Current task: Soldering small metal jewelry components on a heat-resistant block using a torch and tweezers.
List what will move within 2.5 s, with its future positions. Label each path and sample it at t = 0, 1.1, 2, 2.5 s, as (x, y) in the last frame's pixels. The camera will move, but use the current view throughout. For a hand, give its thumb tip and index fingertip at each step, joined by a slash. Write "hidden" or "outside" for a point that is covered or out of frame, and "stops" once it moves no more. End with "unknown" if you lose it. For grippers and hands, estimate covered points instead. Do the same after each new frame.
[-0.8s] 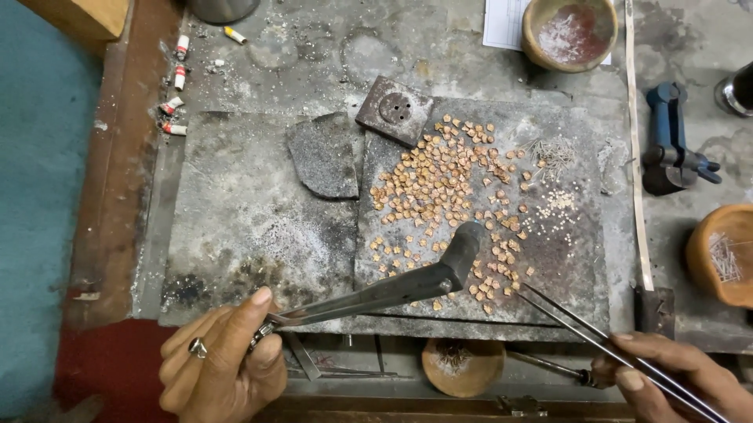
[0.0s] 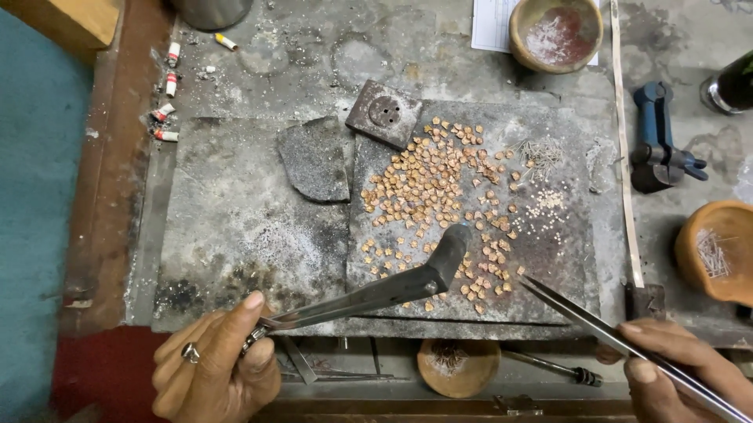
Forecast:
long metal tweezers: (629, 350) (610, 339) (620, 339) (698, 236)
right hand: (632, 360)/(623, 325) (610, 357)/(600, 334) (616, 354)/(605, 340) (672, 217)/(677, 223)

